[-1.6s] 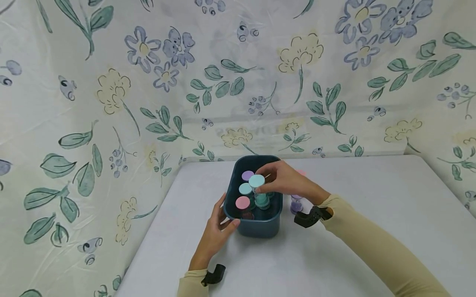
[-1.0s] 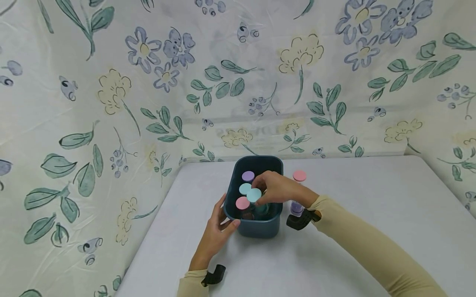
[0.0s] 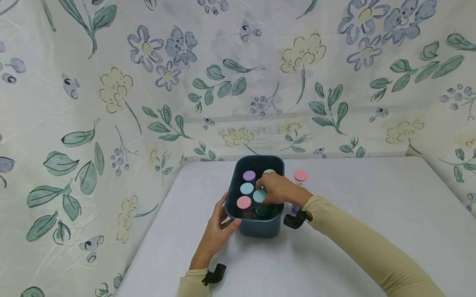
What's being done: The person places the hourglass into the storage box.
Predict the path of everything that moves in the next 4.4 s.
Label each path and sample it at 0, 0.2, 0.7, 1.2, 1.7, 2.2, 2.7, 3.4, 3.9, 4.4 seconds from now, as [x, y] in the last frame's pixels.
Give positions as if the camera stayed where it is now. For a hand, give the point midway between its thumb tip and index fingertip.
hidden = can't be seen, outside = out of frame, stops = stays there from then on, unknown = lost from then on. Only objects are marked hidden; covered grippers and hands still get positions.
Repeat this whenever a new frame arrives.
right hand: [247, 197] [246, 197] [245, 197] [249, 183] [289, 165] [301, 172] [297, 176] [290, 176] stops

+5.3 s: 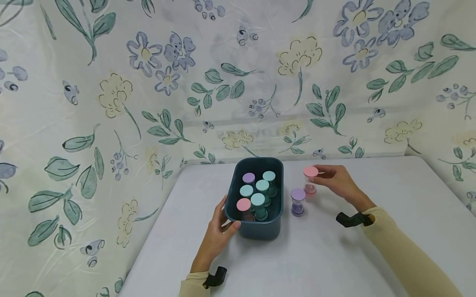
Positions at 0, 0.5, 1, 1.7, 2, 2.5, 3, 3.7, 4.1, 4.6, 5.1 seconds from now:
pink hourglass: [310, 180] [311, 177] [308, 174] [294, 172] [283, 174] [270, 184] [266, 192] [260, 205] [252, 211] [250, 216] [249, 216]
right hand: [297, 172] [298, 167] [295, 164] [282, 162] [271, 165] [257, 176] [252, 184] [244, 202] [240, 211] [238, 215] [238, 215]

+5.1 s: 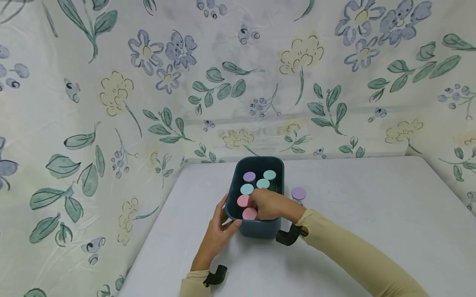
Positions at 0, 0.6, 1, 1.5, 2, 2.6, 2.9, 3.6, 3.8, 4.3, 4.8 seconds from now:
right hand: [239, 214] [241, 212] [243, 207] [258, 183] [281, 172] [295, 176] [298, 178] [294, 188] [293, 190] [290, 192] [288, 193]

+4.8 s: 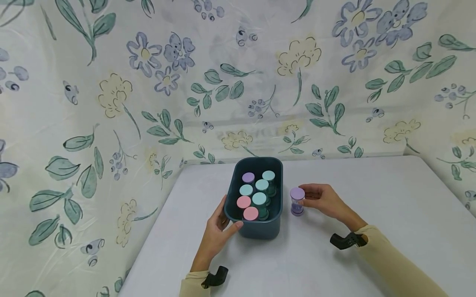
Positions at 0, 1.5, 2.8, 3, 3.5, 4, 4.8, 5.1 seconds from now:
purple hourglass: [297, 201] [298, 196] [284, 181] [276, 184] [266, 189] [265, 193] [264, 201] [264, 203]
right hand: [286, 194] [285, 187] [272, 171] [265, 175] [253, 181] [252, 185] [249, 197] [249, 199]

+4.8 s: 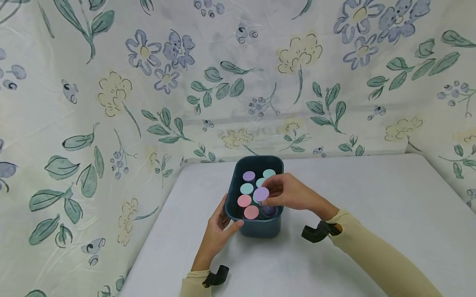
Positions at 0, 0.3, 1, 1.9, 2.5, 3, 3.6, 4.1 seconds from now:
purple hourglass: [264, 200] [264, 202] [263, 205] [264, 210] stops
right hand: [249, 195] [249, 198] [249, 203] [252, 211] [252, 211] [252, 212] [252, 211] [250, 203]

